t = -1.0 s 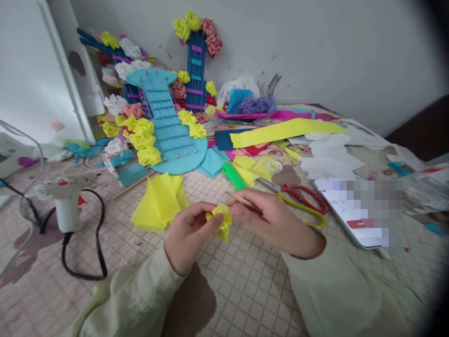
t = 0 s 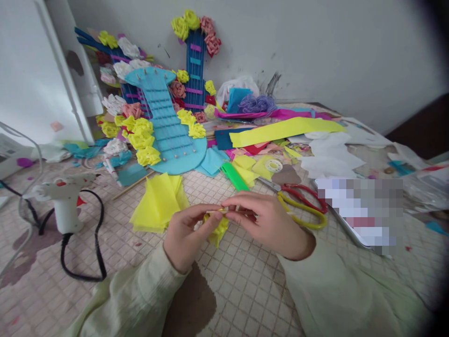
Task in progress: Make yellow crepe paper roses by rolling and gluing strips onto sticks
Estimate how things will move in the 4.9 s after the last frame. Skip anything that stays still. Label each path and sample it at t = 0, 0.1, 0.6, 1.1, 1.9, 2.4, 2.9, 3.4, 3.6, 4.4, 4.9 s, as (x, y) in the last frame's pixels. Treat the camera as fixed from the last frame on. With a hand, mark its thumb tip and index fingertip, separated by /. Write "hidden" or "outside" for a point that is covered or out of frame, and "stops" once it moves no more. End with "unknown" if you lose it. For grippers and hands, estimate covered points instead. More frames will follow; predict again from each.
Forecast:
yellow crepe paper rose: (218, 227) (218, 227) (218, 225) (219, 225) (213, 216) (217, 231) (217, 229) (219, 228) (218, 226) (216, 219) (213, 216)
thin wooden stick: (237, 210) (237, 210) (237, 211) (247, 216) (254, 222) (252, 220) (246, 214) (241, 210) stops
left hand: (221, 215)/(224, 211) (220, 214)/(224, 211) (222, 217)/(225, 210) (222, 217)/(224, 209) (225, 220)/(224, 206) (222, 217)/(228, 214) (221, 218)/(227, 213) (224, 217)/(225, 211) (223, 217)/(225, 209) (221, 218)/(219, 203) (223, 219)/(215, 202)

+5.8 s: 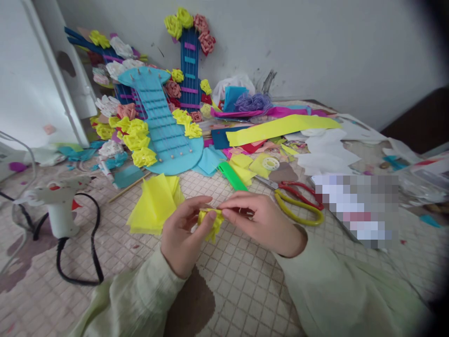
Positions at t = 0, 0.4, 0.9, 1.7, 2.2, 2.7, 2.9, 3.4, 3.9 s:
yellow crepe paper rose: (212, 222) (211, 214) (210, 211) (216, 209) (215, 212) (214, 211) (214, 206) stops
white hot glue gun: (60, 198) (60, 198) (60, 198) (60, 198) (29, 198) (127, 246) (193, 279) (198, 269) (198, 275)
left hand: (215, 214)/(210, 201) (222, 216)/(218, 214) (221, 217)/(218, 205) (48, 260)/(32, 270) (55, 207)/(42, 223) unknown
right hand: (225, 213)/(216, 215) (226, 208)/(220, 212) (228, 208)/(221, 206) (232, 199)/(228, 199) (232, 201)/(225, 203) (230, 202)/(225, 204) stops

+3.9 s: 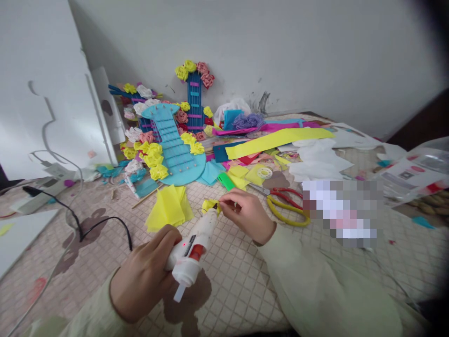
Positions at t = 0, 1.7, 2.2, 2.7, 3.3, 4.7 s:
yellow crepe paper rose: (210, 206) (211, 211) (211, 212) (212, 210) (207, 213) (204, 217)
white hot glue gun: (194, 248) (87, 200) (97, 206) (101, 207) stops
left hand: (180, 254)/(183, 252) (111, 210)/(113, 210) (110, 211)/(104, 220) (157, 238)/(159, 213) (217, 216)/(212, 214) (211, 218)/(210, 215)
right hand: (221, 204)/(219, 208) (224, 204)/(220, 206) (223, 204)/(220, 206) (223, 202)/(220, 205) (219, 209)/(215, 211) (217, 214)/(213, 212)

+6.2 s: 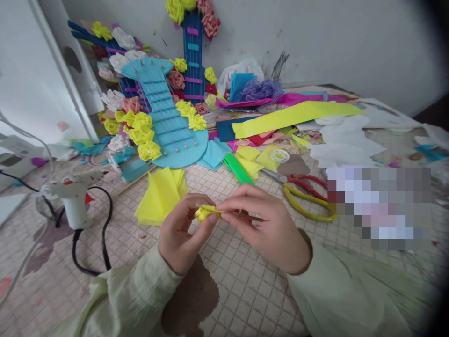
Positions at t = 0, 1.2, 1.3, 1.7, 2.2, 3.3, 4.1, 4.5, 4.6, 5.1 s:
yellow crepe paper rose: (206, 213) (206, 210) (208, 209) (229, 200) (224, 222) (224, 222) (226, 199) (211, 213) (206, 224) hidden
thin wooden stick: hidden hidden hidden hidden (280, 219) (280, 219) (253, 204) (268, 213) (271, 214) (283, 216)
left hand: (214, 216)/(215, 213) (219, 215)/(215, 208) (219, 216)/(215, 205) (184, 195)/(210, 187) (163, 187)/(202, 185) (60, 177)/(78, 189) (231, 199)/(231, 179) (220, 209)/(219, 177) (219, 214)/(218, 181) (183, 218)/(153, 151)
right hand: (227, 214)/(216, 210) (228, 209)/(219, 205) (229, 207)/(220, 202) (242, 191)/(236, 189) (196, 211)/(191, 199) (415, 62)/(409, 65) (392, 207)/(363, 205) (257, 220)/(259, 209) (243, 222)/(241, 211) (277, 209)/(270, 203)

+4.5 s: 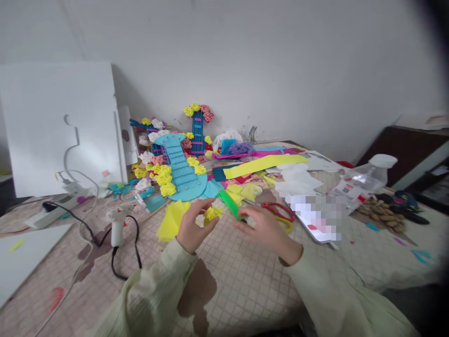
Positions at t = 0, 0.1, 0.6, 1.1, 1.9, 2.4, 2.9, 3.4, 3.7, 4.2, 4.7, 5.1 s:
yellow crepe paper rose: (212, 214) (210, 216) (189, 215) (214, 226) (212, 233) (220, 237) (183, 230) (192, 199) (198, 207) (200, 209) (195, 207) (196, 207)
thin wooden stick: (242, 221) (244, 222) (255, 226) (258, 227) (265, 228) stops
left hand: (216, 218)/(215, 201) (216, 220)/(215, 201) (200, 217)/(195, 189) (216, 232)/(217, 197) (210, 240)/(210, 201) (219, 244)/(216, 203) (189, 239)/(185, 211) (197, 198)/(203, 198) (202, 206)/(205, 203) (206, 209)/(210, 209) (197, 206)/(205, 210) (198, 207)/(206, 209)
right hand: (236, 224)/(238, 220) (228, 224)/(229, 221) (250, 221)/(246, 218) (208, 218)/(204, 211) (254, 176)/(255, 182) (206, 216)/(203, 217) (244, 178)/(247, 183) (218, 193)/(221, 204) (211, 210)/(209, 203) (223, 198)/(221, 201) (222, 200)/(221, 197) (207, 215)/(207, 216)

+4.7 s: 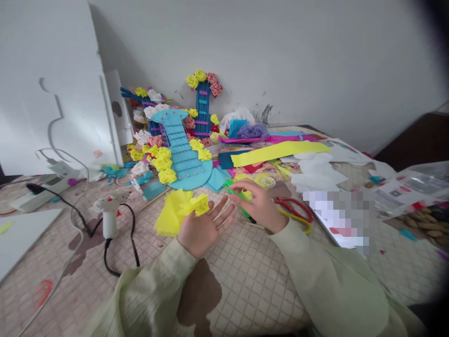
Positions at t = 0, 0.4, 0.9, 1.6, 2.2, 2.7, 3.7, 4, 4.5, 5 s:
yellow crepe paper rose: (199, 205) (201, 205) (194, 205) (192, 203) (166, 210) (231, 269) (229, 256) (230, 260) (229, 269) (230, 271)
left hand: (201, 202)/(211, 207) (203, 203)/(212, 206) (195, 201)/(206, 207) (198, 203)/(204, 202) (171, 212)/(185, 212) (237, 273)/(236, 255) (235, 259)/(235, 245) (237, 264)/(238, 251) (240, 273)/(239, 261) (240, 277)/(240, 268)
right hand: (232, 196)/(231, 191) (213, 213)/(213, 214) (245, 182)/(242, 189) (230, 192)/(228, 194) (256, 176)/(257, 178) (243, 181)/(246, 183) (233, 204)/(228, 213) (239, 193)/(240, 203) (215, 226)/(216, 228) (237, 188)/(240, 189)

